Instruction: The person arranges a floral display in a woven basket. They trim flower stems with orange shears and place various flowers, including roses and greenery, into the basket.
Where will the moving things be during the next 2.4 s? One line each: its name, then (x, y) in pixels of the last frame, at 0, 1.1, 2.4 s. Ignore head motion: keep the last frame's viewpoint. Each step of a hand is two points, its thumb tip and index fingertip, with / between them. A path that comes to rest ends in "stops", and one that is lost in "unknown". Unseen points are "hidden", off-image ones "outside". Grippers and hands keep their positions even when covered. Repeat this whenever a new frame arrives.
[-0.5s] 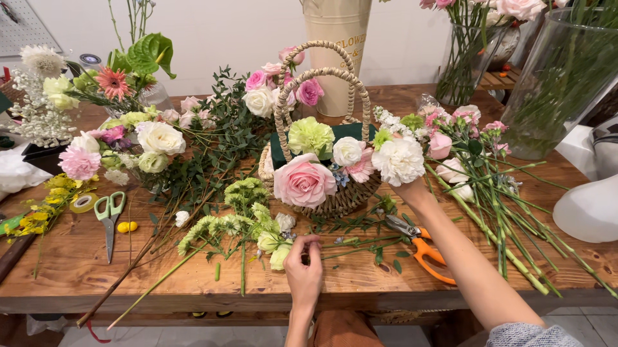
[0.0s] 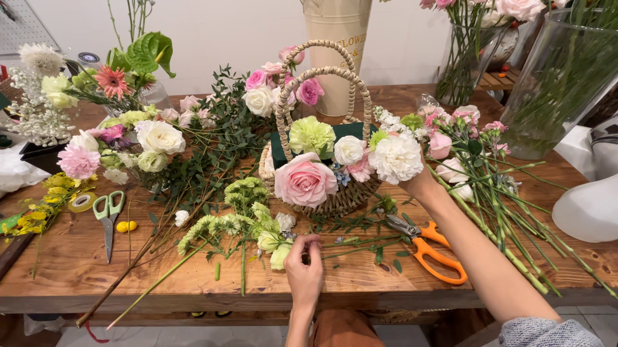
right hand: (382, 155)/(383, 128) (383, 158)/(388, 159) (368, 148)/(370, 149)

